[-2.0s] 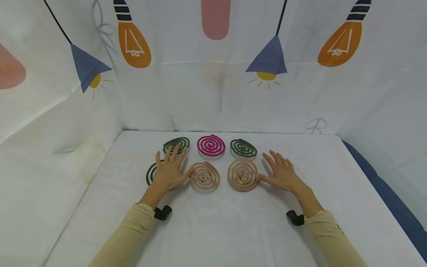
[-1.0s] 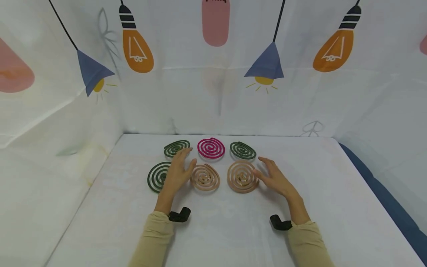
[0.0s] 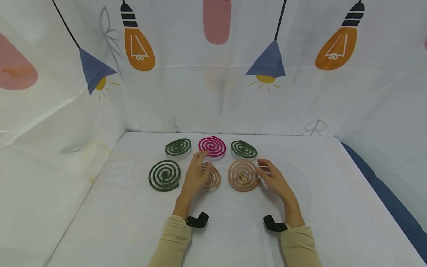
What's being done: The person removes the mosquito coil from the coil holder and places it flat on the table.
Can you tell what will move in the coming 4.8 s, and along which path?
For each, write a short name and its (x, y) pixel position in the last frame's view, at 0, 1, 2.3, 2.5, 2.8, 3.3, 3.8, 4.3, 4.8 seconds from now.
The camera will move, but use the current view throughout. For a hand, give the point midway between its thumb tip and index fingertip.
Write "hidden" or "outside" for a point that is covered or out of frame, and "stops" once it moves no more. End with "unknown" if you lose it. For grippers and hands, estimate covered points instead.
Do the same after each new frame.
tan spiral mosquito coil: (244, 176) (244, 176) (241, 175) (241, 175) (241, 173) (242, 172) (242, 171) (246, 169) (247, 167)
left hand: (210, 159) (231, 165) (231, 170) (231, 170) (231, 169) (231, 168) (231, 167) (234, 166) (236, 165)

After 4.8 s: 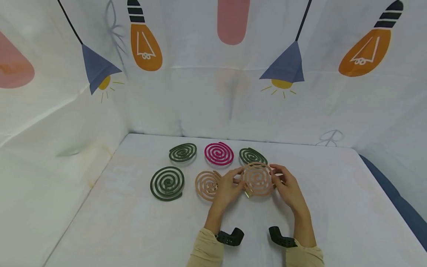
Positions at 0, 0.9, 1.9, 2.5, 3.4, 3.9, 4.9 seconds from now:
tan spiral mosquito coil: (258, 179) (259, 176) (260, 175) (266, 176) (272, 178) (274, 179) (277, 183)
left hand: (245, 176) (245, 173) (246, 172) (253, 176) (260, 178) (263, 179) (267, 183)
right hand: (273, 172) (274, 171) (277, 171) (282, 171) (288, 172) (290, 173) (293, 175)

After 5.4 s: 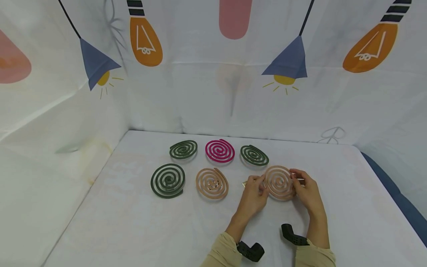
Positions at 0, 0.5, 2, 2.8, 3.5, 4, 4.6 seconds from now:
left hand: (269, 184) (270, 186) (274, 191) (272, 185) (254, 171) (243, 163) (238, 156)
right hand: (296, 175) (296, 175) (295, 179) (293, 175) (284, 168) (277, 164) (270, 159)

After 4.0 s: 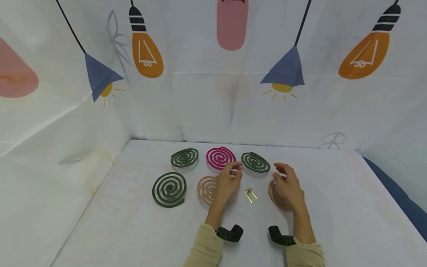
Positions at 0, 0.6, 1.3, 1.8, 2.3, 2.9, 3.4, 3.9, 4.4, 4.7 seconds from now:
right hand: (278, 170) (271, 165) (269, 162) (269, 164) (267, 165) (267, 163) (269, 160) (271, 160) stops

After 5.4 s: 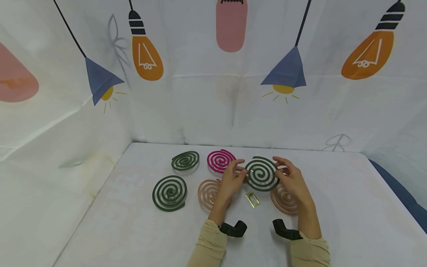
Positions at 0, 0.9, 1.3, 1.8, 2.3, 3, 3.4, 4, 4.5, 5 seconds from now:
green spiral mosquito coil: (262, 174) (266, 177) (268, 178) (269, 180) (271, 181) (272, 183) (274, 184) (276, 186) (279, 187) (282, 189)
left hand: (248, 167) (253, 174) (255, 175) (256, 176) (257, 176) (260, 179) (261, 179) (263, 180) (266, 182) (269, 184)
right hand: (277, 166) (280, 169) (282, 169) (283, 170) (283, 171) (285, 173) (286, 174) (288, 175) (290, 177) (293, 179)

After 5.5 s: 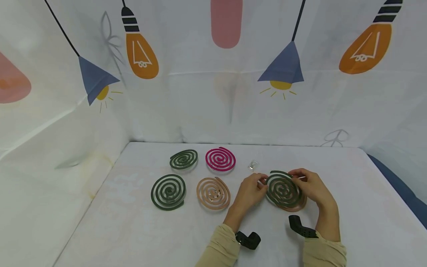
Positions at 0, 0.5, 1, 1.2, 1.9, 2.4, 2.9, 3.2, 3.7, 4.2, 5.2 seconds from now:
left hand: (270, 184) (271, 187) (273, 189) (273, 190) (274, 191) (274, 192) (273, 190) (271, 188) (267, 183) (259, 179) (237, 171)
right hand: (294, 177) (295, 179) (297, 181) (298, 181) (298, 180) (296, 182) (295, 179) (293, 178) (285, 177) (276, 175) (266, 178)

